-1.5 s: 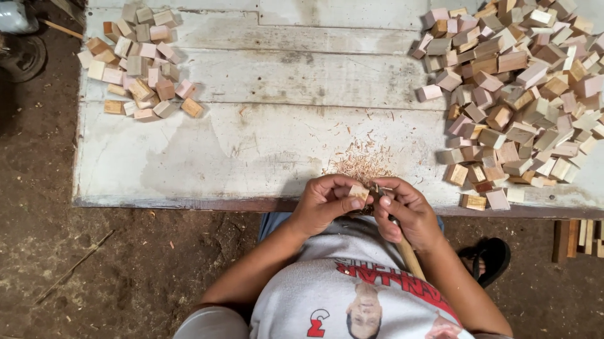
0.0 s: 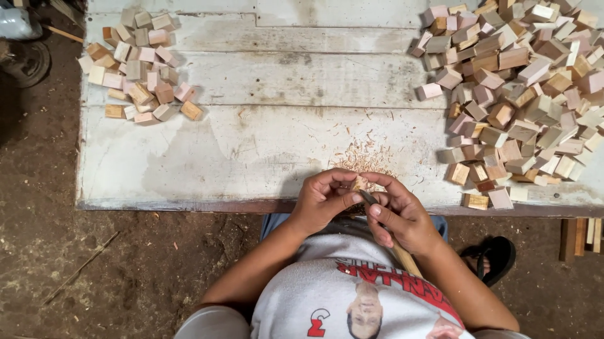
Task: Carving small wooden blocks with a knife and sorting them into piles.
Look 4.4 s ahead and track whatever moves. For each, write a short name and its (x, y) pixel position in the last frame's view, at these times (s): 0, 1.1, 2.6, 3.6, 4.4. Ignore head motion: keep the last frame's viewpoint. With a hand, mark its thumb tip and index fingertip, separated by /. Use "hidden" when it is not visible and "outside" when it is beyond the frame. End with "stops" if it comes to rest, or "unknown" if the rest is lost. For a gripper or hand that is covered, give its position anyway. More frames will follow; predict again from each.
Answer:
carving knife with long wooden handle: (394, 243) (404, 239) (402, 230) (389, 241) (409, 235)
small pinkish-tan wooden block: (360, 184) (353, 182) (340, 173) (350, 178) (348, 185)
left hand: (360, 197)/(357, 175) (347, 185)/(361, 170) (348, 181)/(348, 161) (350, 189)/(347, 174) (347, 193)/(350, 179)
right hand: (372, 209)/(363, 178) (386, 195)/(375, 167) (390, 190)/(378, 170) (364, 200)/(356, 174) (395, 191)/(383, 165)

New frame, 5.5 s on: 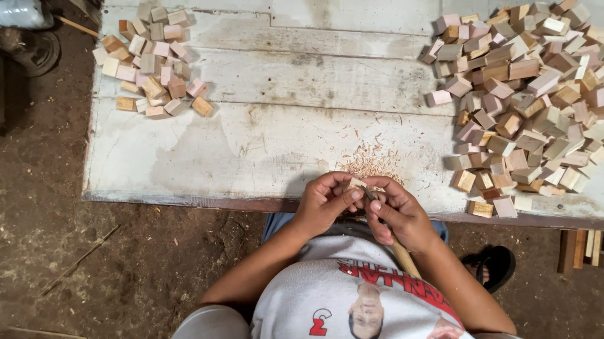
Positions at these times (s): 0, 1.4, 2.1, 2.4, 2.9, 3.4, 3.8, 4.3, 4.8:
left hand: (357, 193)/(357, 180) (361, 205)/(359, 183) (358, 197)/(357, 176) (363, 198)/(362, 177) (353, 187)/(365, 169) (359, 195)/(356, 182) (358, 196)/(356, 183) (355, 198)/(355, 183) (353, 188)/(360, 173)
right hand: (373, 204)/(363, 184) (379, 201)/(369, 184) (371, 206)/(363, 183) (377, 204)/(368, 183) (384, 197)/(375, 175) (371, 209)/(361, 183) (371, 209)/(360, 187) (371, 208)/(360, 188) (375, 203)/(367, 182)

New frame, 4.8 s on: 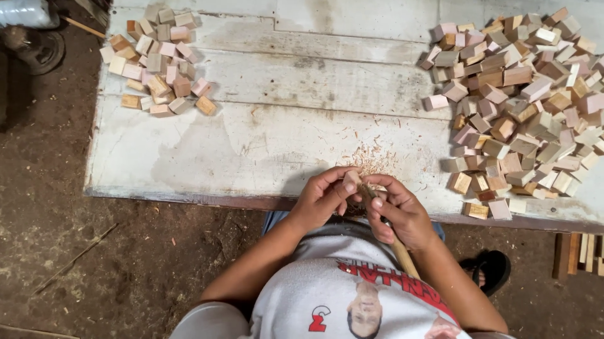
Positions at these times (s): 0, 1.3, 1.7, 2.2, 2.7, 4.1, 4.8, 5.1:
carving knife with long wooden handle: (396, 242) (391, 248) (395, 241) (366, 212) (275, 117) (441, 247) (404, 253) (405, 251)
small pinkish-tan wooden block: (352, 180) (351, 189) (350, 189) (305, 169) (156, 71) (171, 69) stops
small grey-beige wooden block: hidden hidden hidden hidden hidden (395, 150) (368, 187) (367, 191)
left hand: (353, 186)/(360, 172) (348, 198)/(346, 182) (348, 201)/(349, 183) (307, 179)/(303, 160) (175, 69)/(156, 58) (395, 166)/(390, 138) (372, 199)/(368, 175) (376, 202)/(366, 180)
right hand: (374, 202)/(366, 181) (364, 212)/(353, 183) (375, 197)/(366, 180) (333, 166)/(322, 149) (191, 56)/(195, 33) (430, 199)/(424, 176) (382, 204)/(378, 183) (386, 202)/(378, 186)

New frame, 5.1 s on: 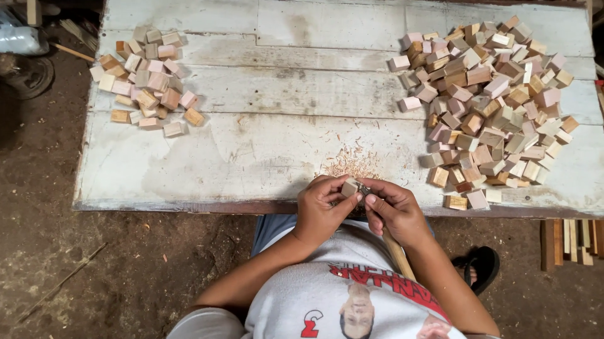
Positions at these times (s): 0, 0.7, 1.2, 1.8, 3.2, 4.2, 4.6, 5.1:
carving knife with long wooden handle: (391, 243) (386, 250) (385, 250) (384, 249) (387, 240) (374, 243) (386, 242) (375, 244)
small grey-beige wooden block: (350, 187) (346, 188) (345, 192) (342, 190) (339, 192) (328, 200) stops
left hand: (360, 197)/(349, 176) (350, 200)/(349, 179) (347, 199)/(345, 186) (343, 201)/(340, 182) (339, 196)/(345, 180) (337, 202)/(333, 188) (339, 206)/(345, 188) (336, 208)/(334, 190)
right hand: (370, 198)/(362, 183) (363, 213)/(354, 179) (362, 213)/(352, 189) (359, 216)/(350, 182) (366, 202)/(357, 182) (349, 207)/(338, 189) (367, 204)/(355, 181) (350, 210)/(337, 193)

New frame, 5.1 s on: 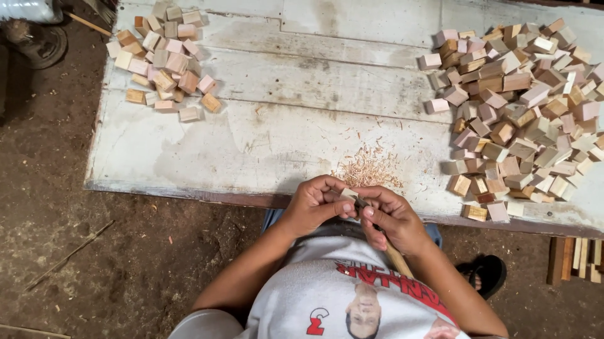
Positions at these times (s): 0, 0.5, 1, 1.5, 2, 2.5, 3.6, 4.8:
carving knife with long wooden handle: (390, 249) (400, 246) (392, 243) (385, 247) (393, 243) (400, 242) (390, 246) (394, 246)
small grey-beige wooden block: (348, 196) (358, 193) (348, 184) (354, 188) (352, 191) (346, 191) (357, 200) (353, 184)
left hand: (351, 207)/(350, 189) (350, 199)/(355, 184) (352, 192)/(348, 173) (352, 200)/(351, 182) (359, 199)/(353, 185) (345, 194)/(354, 181) (362, 210)/(355, 191) (355, 194)/(353, 172)
right hand: (366, 211)/(354, 192) (383, 201)/(371, 179) (373, 209)/(363, 183) (364, 207)/(359, 180) (372, 202)/(364, 184) (385, 204)/(373, 179) (370, 204)/(363, 189) (373, 205)/(365, 174)

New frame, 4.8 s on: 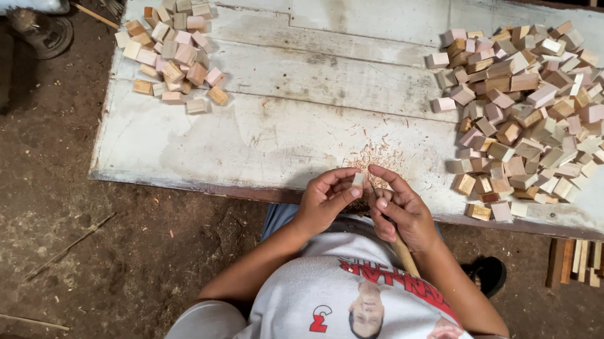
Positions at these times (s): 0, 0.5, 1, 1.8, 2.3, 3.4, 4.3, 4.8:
small grey-beige wooden block: (359, 181) (358, 186) (368, 198) (364, 189) (358, 188) (356, 194) (361, 191) (359, 203)
left hand: (360, 190)/(358, 168) (359, 195)/(358, 176) (367, 210)/(369, 187) (364, 200)/(364, 180) (355, 188)/(361, 172) (363, 201)/(357, 185) (363, 204)/(358, 184) (359, 214)/(360, 193)
right hand: (379, 202)/(371, 171) (369, 206)/(362, 181) (387, 200)/(378, 184) (377, 206)/(368, 183) (374, 203)/(367, 180) (377, 203)/(365, 187) (375, 209)/(365, 187) (380, 195)/(371, 179)

